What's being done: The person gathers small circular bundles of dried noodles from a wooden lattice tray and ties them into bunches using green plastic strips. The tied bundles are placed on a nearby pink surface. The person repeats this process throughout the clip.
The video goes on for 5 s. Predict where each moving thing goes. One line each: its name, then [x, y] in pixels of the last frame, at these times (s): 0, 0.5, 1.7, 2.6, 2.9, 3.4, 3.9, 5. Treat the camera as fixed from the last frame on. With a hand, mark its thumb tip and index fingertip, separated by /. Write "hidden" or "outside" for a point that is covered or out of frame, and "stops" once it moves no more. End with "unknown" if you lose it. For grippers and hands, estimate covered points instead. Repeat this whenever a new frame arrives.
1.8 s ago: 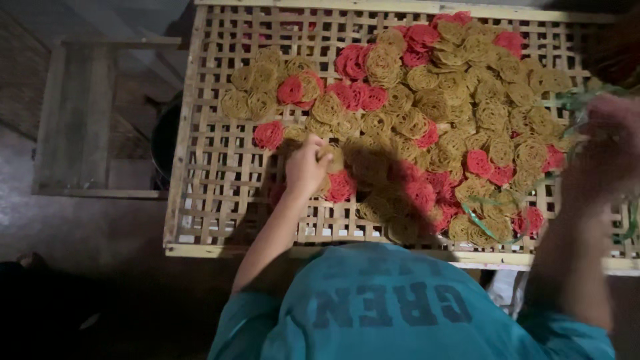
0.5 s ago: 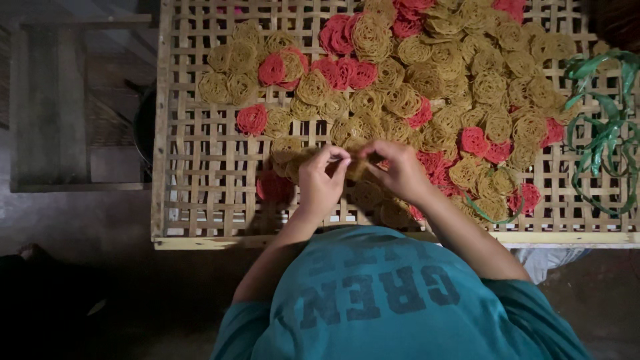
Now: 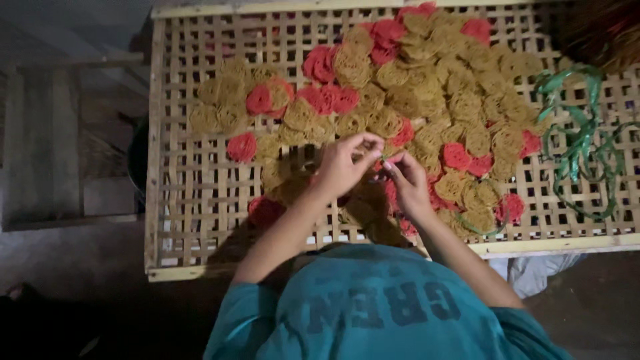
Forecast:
green plastic strip: [386, 160] [375, 161] [365, 152] [364, 174] [392, 164] [386, 149] [360, 155] [346, 165]
bunch of tan noodle rounds: [372, 182] [367, 176] [362, 177] [370, 185] [377, 194] [371, 173] [350, 174] [349, 151]
left hand: [368, 148]/[374, 142] [343, 128]/[345, 118] [341, 143]/[338, 143] [363, 165]/[363, 161] [388, 156]/[390, 148] [347, 134]/[344, 114] [333, 162]/[322, 142] [343, 172]/[340, 158]
right hand: [383, 163]/[381, 161] [382, 160]/[380, 158] [375, 157]/[377, 153] [385, 177]/[379, 167] [395, 169]/[395, 159] [391, 155]/[391, 157] [365, 160]/[370, 159] [357, 175]/[352, 164]

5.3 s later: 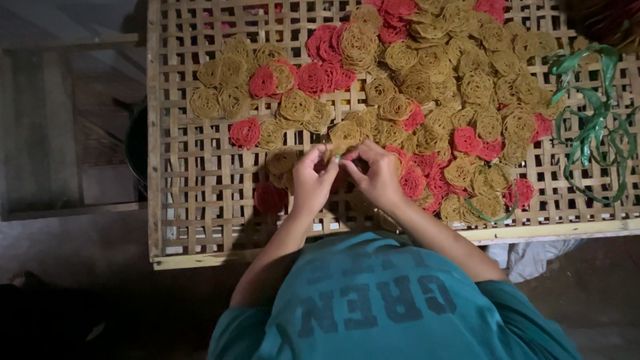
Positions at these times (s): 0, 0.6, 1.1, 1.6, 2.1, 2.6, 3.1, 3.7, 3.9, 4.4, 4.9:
green plastic strip: [338, 159] [355, 154] [343, 151] [340, 150] [347, 153] [380, 146] [387, 147] [393, 143] [397, 145] [395, 138] [367, 134]
bunch of tan noodle rounds: [345, 138] [341, 141] [341, 138] [338, 140] [354, 164] [376, 180] [377, 174] [379, 170] [380, 170] [380, 169] [358, 161]
left hand: [337, 157]/[337, 147] [336, 155]/[336, 146] [335, 163]/[335, 143] [330, 155]/[331, 141] [342, 151]/[346, 147] [385, 149]/[392, 144] [368, 150]/[376, 131] [377, 119]/[384, 111] [377, 105]/[389, 89] [413, 105]/[412, 84] [336, 130]/[340, 119]
right hand: [347, 162]/[351, 158] [352, 159]/[356, 156] [351, 160]/[352, 149] [352, 157]/[345, 148] [368, 160]/[361, 146] [394, 158]/[392, 154] [390, 154]/[389, 154] [394, 146]/[393, 144] [396, 146]/[395, 146] [401, 148]/[400, 146] [374, 140]/[377, 135]

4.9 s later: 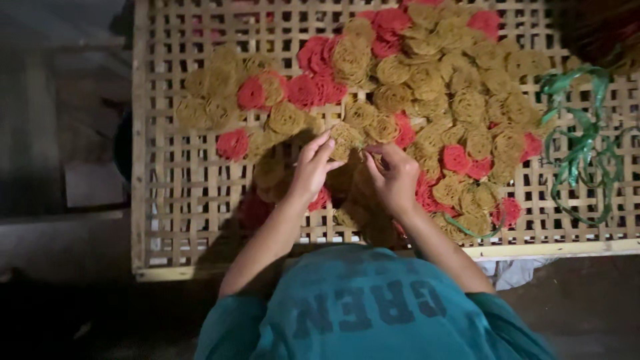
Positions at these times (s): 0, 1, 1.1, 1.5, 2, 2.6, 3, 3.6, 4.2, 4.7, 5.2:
green plastic strip: [361, 149] [355, 149] [353, 154] [362, 174] [383, 178] [380, 183] [374, 190] [328, 154] [357, 165] stops
bunch of tan noodle rounds: [352, 175] [347, 170] [346, 170] [349, 169] [364, 174] [372, 173] [365, 179] [367, 177] [399, 174] stops
left hand: [331, 142]/[335, 130] [342, 159]/[346, 137] [342, 161]/[345, 139] [343, 170]/[351, 153] [363, 167]/[366, 159] [364, 171]/[369, 164] [363, 174]/[365, 172] [303, 131]/[310, 129] [267, 133]/[273, 128] stops
right hand: [368, 155]/[371, 150] [355, 164]/[357, 156] [357, 163]/[358, 155] [357, 166]/[362, 152] [373, 167]/[379, 160] [380, 174]/[389, 159] [374, 182]/[381, 170] [390, 211]/[397, 203] [459, 185]/[458, 185] [461, 186]/[459, 188] [458, 191]/[457, 189]

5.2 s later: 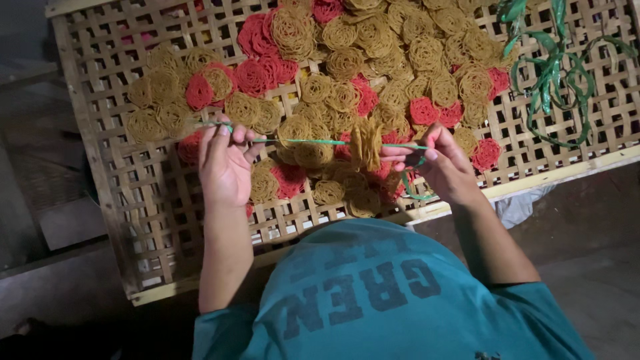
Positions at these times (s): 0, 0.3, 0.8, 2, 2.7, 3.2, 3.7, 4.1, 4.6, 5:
green plastic strip: [320, 142] [318, 142] [337, 138] [324, 145] [328, 148] [321, 152] [348, 134] [339, 138] [331, 142] [371, 117]
bunch of tan noodle rounds: [366, 144] [358, 141] [339, 177] [326, 184] [335, 180] [334, 184] [340, 166] [327, 165] [335, 165] [351, 132]
left hand: [221, 129]/[227, 123] [236, 128]/[239, 123] [329, 140]/[330, 137] [315, 145]/[315, 140] [330, 155]/[324, 137] [327, 151]/[329, 156] [315, 106]/[319, 91] [306, 132]/[309, 122] [322, 150]/[316, 133] [339, 125]/[340, 120]
right hand: [428, 149]/[428, 147] [414, 137]/[413, 140] [340, 143]/[348, 124] [324, 154]/[327, 138] [340, 142]/[338, 142] [338, 157]/[336, 149] [361, 139]/[363, 134] [347, 138]/[347, 130] [340, 152]/[337, 142] [368, 121]/[362, 107]

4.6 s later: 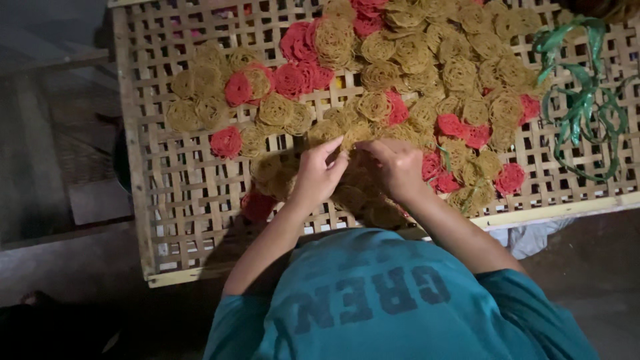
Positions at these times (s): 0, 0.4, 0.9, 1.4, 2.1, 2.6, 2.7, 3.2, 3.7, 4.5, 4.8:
green plastic strip: [355, 147] [397, 125] [391, 131] [368, 135] [415, 143] [421, 164] [421, 166] [426, 175] [429, 163] [440, 149] [442, 148]
bunch of tan noodle rounds: [356, 170] [376, 139] [385, 148] [389, 138] [386, 145] [387, 159] [387, 161] [391, 172] [391, 165] [403, 150] [403, 149]
left hand: [344, 155]/[340, 138] [365, 131]/[367, 126] [382, 115]/[385, 117] [364, 134]/[357, 125] [326, 144]/[333, 161] [314, 166]/[331, 165] [313, 166]/[331, 165] [316, 166]/[318, 186] [333, 157]/[334, 177] [332, 149]/[336, 165] [330, 149]/[336, 156]
right hand: [363, 157]/[361, 147] [394, 129]/[389, 115] [397, 144]/[397, 127] [426, 144]/[420, 129] [431, 143]/[433, 144] [442, 164]/[444, 161] [443, 169]/[446, 165] [450, 176]/[450, 170] [458, 156]/[452, 152] [453, 150]/[443, 143] [455, 151]/[446, 146]

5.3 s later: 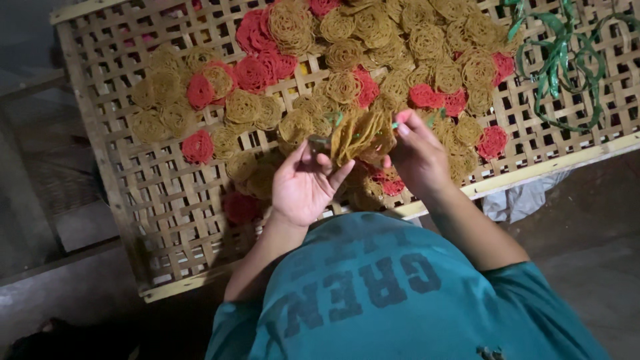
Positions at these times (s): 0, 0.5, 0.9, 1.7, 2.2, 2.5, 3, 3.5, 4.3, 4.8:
green plastic strip: [395, 126] [320, 132] [312, 138] [292, 143] [304, 135] [329, 149] [324, 153] [306, 169] [308, 149] [290, 156]
bunch of tan noodle rounds: [362, 137] [346, 127] [337, 136] [322, 138] [325, 136] [326, 174] [332, 157] [324, 196] [312, 175] [318, 180]
left hand: [298, 144]/[303, 155] [301, 144]/[304, 156] [288, 142]/[296, 149] [276, 146]/[289, 154] [302, 140]/[313, 147] [325, 148]/[323, 154] [297, 170]/[302, 166] [305, 169]/[302, 164] [187, 107]/[152, 84] [236, 137]/[218, 119]
right hand: [403, 128]/[399, 126] [363, 130]/[374, 128] [354, 133]/[363, 123] [345, 147]/[342, 134] [345, 144]/[348, 123] [334, 152]/[323, 120] [356, 133]/[355, 131] [311, 169]/[306, 160] [324, 149]/[325, 146] [311, 152]/[308, 148]

